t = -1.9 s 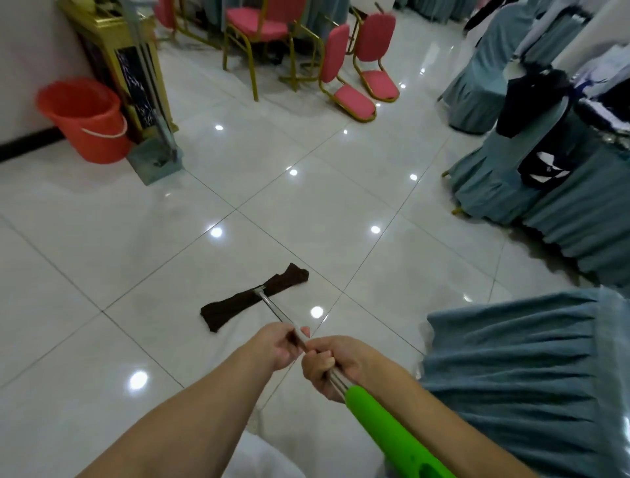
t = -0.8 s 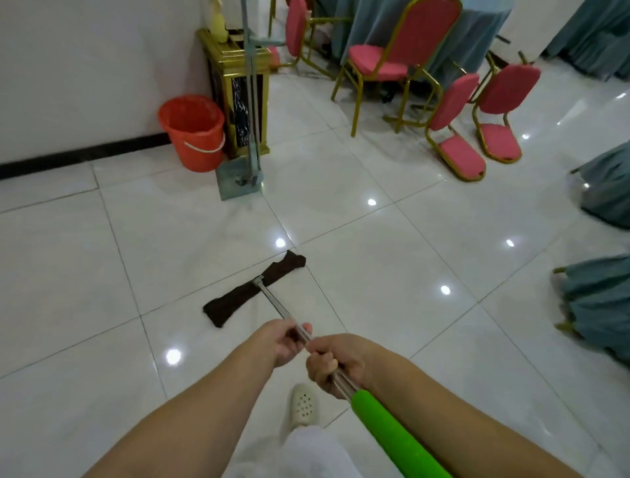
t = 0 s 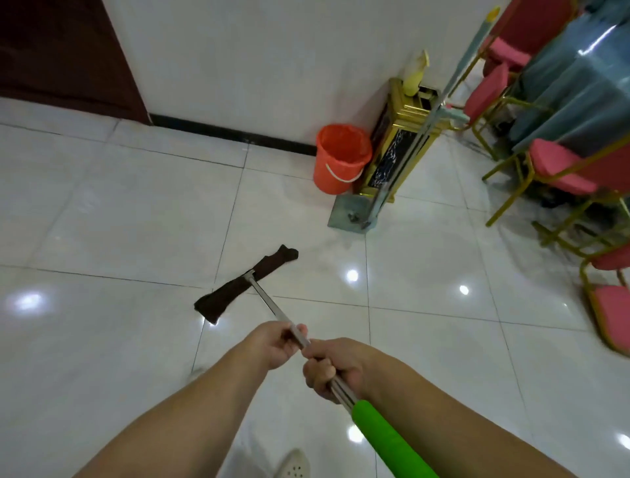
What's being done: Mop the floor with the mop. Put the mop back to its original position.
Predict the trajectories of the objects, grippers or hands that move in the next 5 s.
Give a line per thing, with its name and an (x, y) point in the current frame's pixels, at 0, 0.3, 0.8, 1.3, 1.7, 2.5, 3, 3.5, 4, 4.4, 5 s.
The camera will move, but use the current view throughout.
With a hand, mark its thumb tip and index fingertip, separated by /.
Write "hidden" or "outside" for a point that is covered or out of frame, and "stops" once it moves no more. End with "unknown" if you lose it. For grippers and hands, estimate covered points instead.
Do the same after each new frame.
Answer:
flat mop with green grip: (282, 315) (205, 249) (136, 176) (134, 94) (131, 55) outside outside outside outside outside outside
left hand: (292, 328)/(299, 328) (223, 261)/(233, 257) (160, 196)/(160, 191) (146, 113)/(150, 111) (142, 69)/(147, 72) (68, 1)/(80, 1) outside outside outside outside outside
right hand: (305, 360)/(307, 352) (214, 268)/(219, 263) (143, 176)/(126, 168) (137, 85)/(127, 79) (135, 49)/(124, 39) outside outside outside outside outside outside

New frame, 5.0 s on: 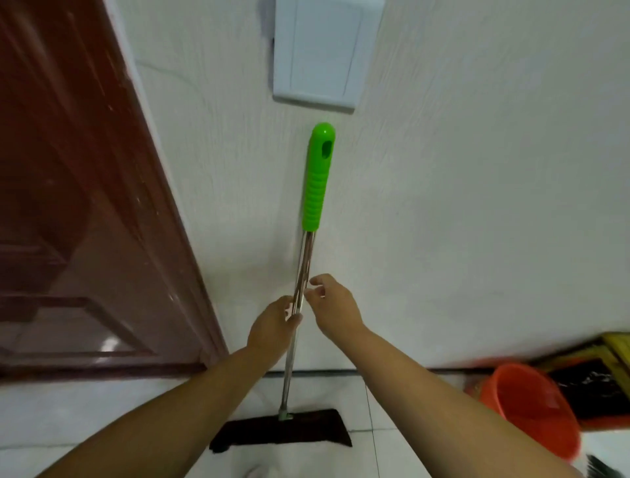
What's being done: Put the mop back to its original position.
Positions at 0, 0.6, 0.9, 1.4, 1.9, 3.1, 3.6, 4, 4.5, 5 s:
flat mop with green grip: (299, 295) (329, 332) stops
grey-green broom and dustpan set: outside outside outside outside outside outside outside outside outside (542, 461)
left hand: (299, 314)/(298, 305) (367, 365)/(374, 363) (467, 441)/(474, 443) outside outside outside outside outside outside outside
right hand: (307, 286)/(310, 279) (396, 381)/(389, 373) outside outside outside outside outside outside outside outside

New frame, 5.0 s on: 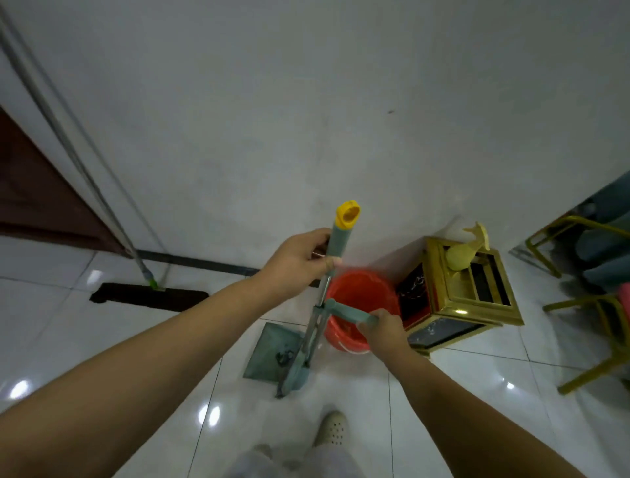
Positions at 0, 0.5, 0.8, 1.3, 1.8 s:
grey-green broom and dustpan set: (316, 320) (309, 272) (316, 257) (318, 247) (321, 245)
left hand: (339, 259)/(347, 244) (335, 198)/(338, 188) (346, 181)/(344, 173) (341, 165)/(340, 156) (345, 173)/(340, 163)
right hand: (361, 321)/(366, 318) (354, 262)/(357, 256) (361, 244)/(365, 238) (369, 232)/(366, 227) (371, 227)/(368, 222)

